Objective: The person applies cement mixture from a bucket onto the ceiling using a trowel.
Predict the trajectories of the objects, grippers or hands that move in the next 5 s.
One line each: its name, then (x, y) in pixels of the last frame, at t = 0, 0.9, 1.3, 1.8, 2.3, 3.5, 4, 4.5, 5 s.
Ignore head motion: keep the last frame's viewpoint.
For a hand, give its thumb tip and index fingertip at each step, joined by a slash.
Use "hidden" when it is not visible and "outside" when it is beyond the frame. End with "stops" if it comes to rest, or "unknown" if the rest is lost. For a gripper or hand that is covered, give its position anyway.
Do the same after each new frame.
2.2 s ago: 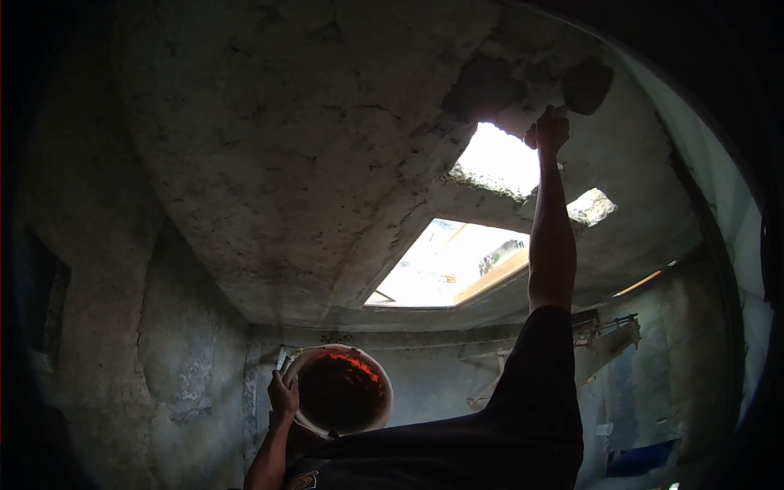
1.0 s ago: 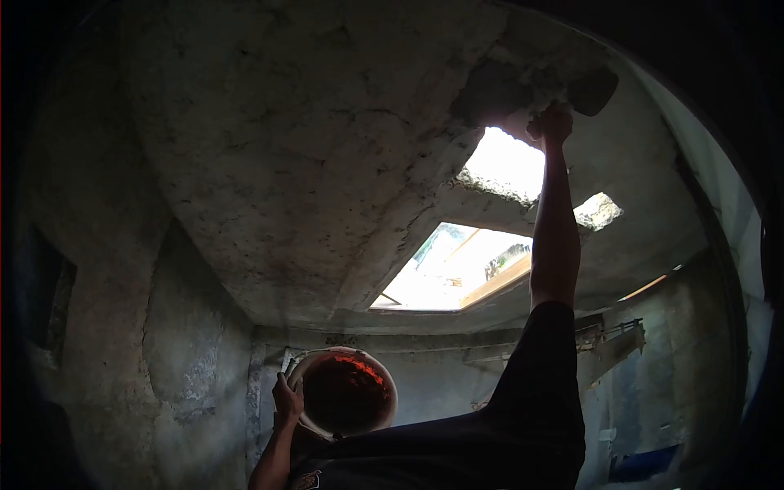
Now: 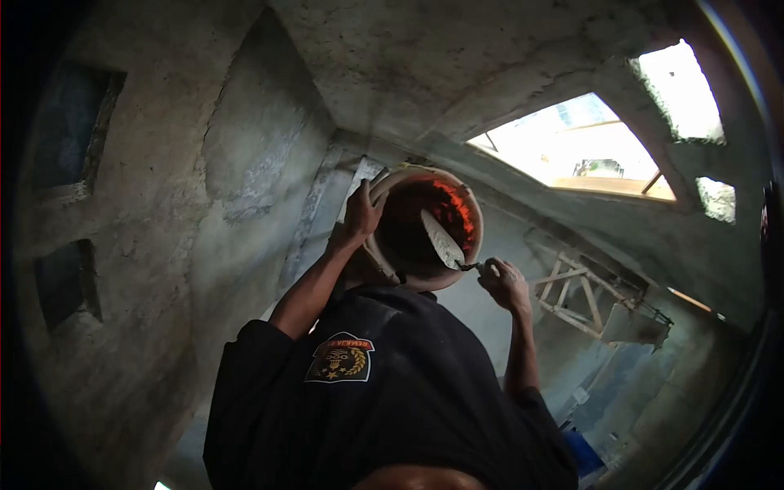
orange cement-stained bucket: (424, 227) (431, 241) (430, 238) (424, 227) (418, 228) stops
pointed metal trowel: (446, 245) (410, 261) (404, 259) (451, 246) (738, 114) hidden hidden hidden hidden
left hand: (386, 193)/(372, 186) (411, 203)/(399, 195) (410, 197)/(397, 191) (382, 181)/(376, 177) (369, 189)/(362, 191) stops
right hand: (482, 276)/(490, 269) (440, 276)/(444, 266) (430, 288)/(437, 272) (459, 286)/(459, 283) (699, 136)/(688, 128) unknown

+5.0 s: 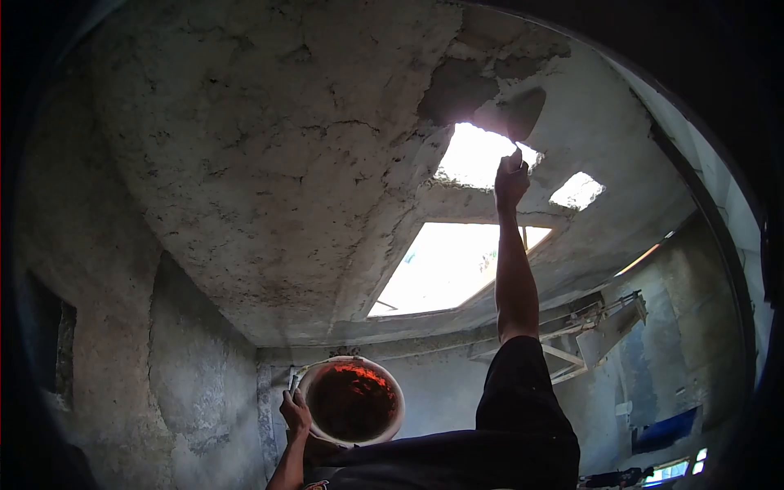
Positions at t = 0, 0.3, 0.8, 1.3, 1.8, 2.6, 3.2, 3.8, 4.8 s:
pointed metal trowel: (523, 118) (521, 91) (511, 127) (494, 92) (474, 114) (369, 418) (348, 429) (369, 416) (488, 95)
right hand: (507, 156)/(521, 147) (502, 123)/(511, 122) (495, 166)/(503, 158) (473, 126)/(483, 123) (467, 160)/(473, 153) (403, 411)/(401, 404) (376, 433)/(372, 428) (407, 426)/(410, 428) (471, 142)/(486, 131)

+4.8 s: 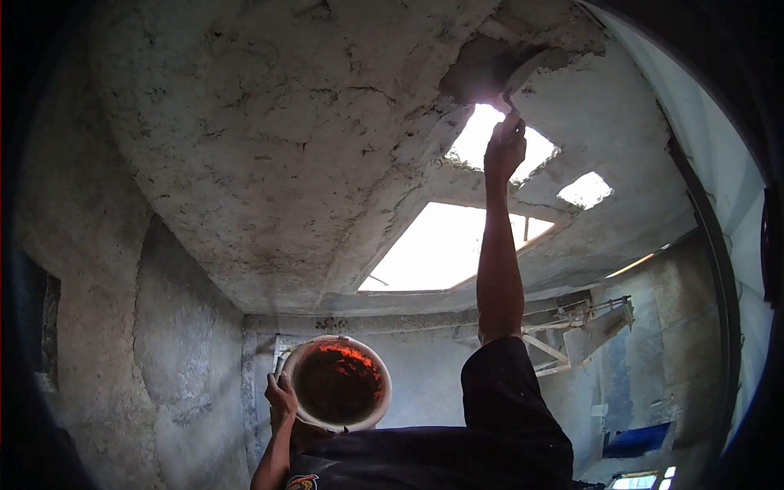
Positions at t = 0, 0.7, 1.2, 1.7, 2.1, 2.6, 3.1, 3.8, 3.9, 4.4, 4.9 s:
orange cement-stained bucket: (336, 383) (336, 383) (335, 382) (335, 382) (336, 382) (334, 381) (335, 383) (335, 383) (336, 383) (343, 392) (355, 400)
pointed metal trowel: (523, 76) (511, 87) (518, 71) (528, 81) (545, 101) (535, 85) (547, 95) (402, 287) (383, 337) (353, 412) (357, 417)
left hand: (283, 374)/(279, 379) (282, 373)/(277, 378) (282, 371)/(277, 377) (281, 371)/(277, 377) (281, 371)/(277, 377) (281, 370)/(277, 375) (281, 372)/(278, 377) (289, 375)/(268, 371) (289, 374)/(273, 370) (311, 373)/(299, 372) (327, 379)/(314, 377)
right hand: (498, 123)/(515, 114) (489, 144)/(508, 124) (493, 117)/(504, 105) (510, 135)/(525, 116) (525, 153)/(545, 138) (518, 138)/(537, 121) (518, 143)/(530, 133) (431, 329)/(439, 315) (422, 368)/(427, 351) (380, 414)/(380, 403) (386, 411)/(383, 406)

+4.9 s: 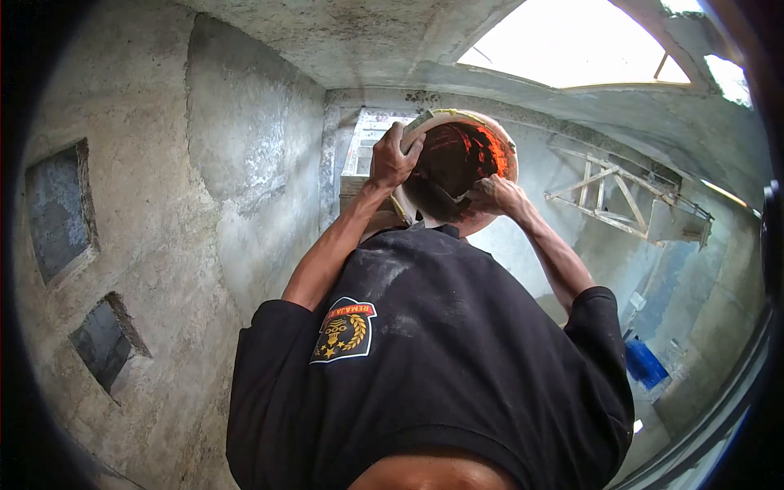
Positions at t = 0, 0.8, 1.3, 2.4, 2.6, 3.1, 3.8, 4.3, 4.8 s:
orange cement-stained bucket: (454, 170) (437, 152) (431, 154) stops
pointed metal trowel: (443, 196) (458, 176) hidden hidden hidden hidden hidden hidden outside
left hand: (422, 138)/(406, 133) (381, 117)/(372, 120) (373, 136)/(355, 136) stops
right hand: (478, 196)/(476, 189) (487, 218)/(490, 222) (612, 8)/outside unknown

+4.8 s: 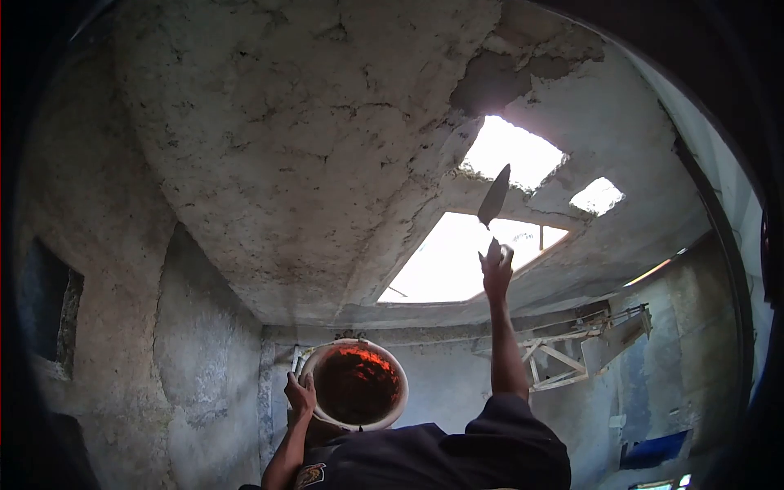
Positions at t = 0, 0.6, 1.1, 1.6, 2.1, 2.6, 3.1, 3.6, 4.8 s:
pointed metal trowel: (494, 201) (381, 409) (371, 414) (358, 419) (384, 356) (503, 152) (494, 107) (492, 133) (499, 107)
left hand: (309, 374)/(295, 375) (326, 370)/(313, 367) (328, 376)/(317, 377) (318, 373)/(310, 378) (308, 375)/(303, 374) stops
right hand: (479, 254)/(495, 244) (405, 418)/(408, 405) (392, 414)/(390, 409) (396, 424)/(393, 415) (408, 392)/(406, 391) (482, 208)/(480, 197) (473, 154)/(493, 143) (477, 182)/(493, 170) (480, 147)/(489, 147)

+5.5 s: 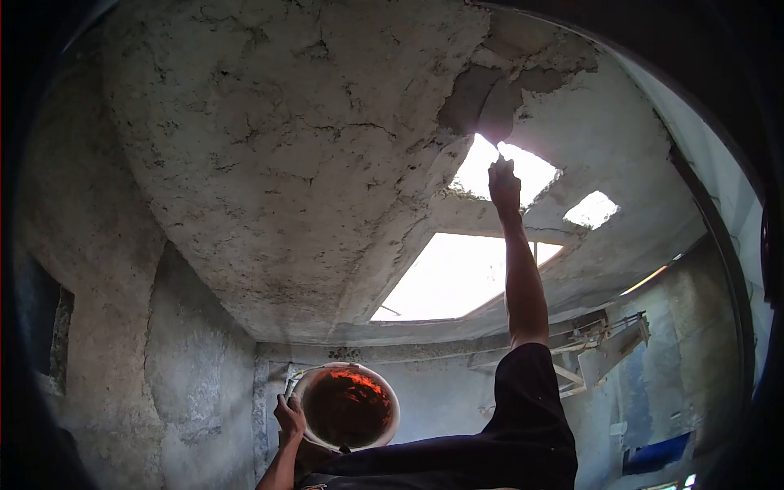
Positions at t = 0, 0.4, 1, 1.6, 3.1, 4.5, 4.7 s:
orange cement-stained bucket: (345, 408) (344, 408) (345, 408) (345, 413) (359, 425) (343, 414) (343, 413)
pointed metal trowel: (496, 118) (498, 158) (500, 199) (371, 395) (379, 443) (435, 267) (511, 164)
left hand: (293, 395)/(289, 400) (292, 395)/(288, 401) (292, 397)/(288, 401) (299, 402)/(285, 401) (329, 405)/(317, 399) (297, 402)/(284, 402) (296, 402)/(282, 401)
right hand: (492, 169)/(504, 165) (503, 203)/(518, 193) (500, 239)/(514, 236) (405, 424)/(412, 414) (400, 439)/(395, 432) (435, 327)/(425, 321) (498, 222)/(480, 221)

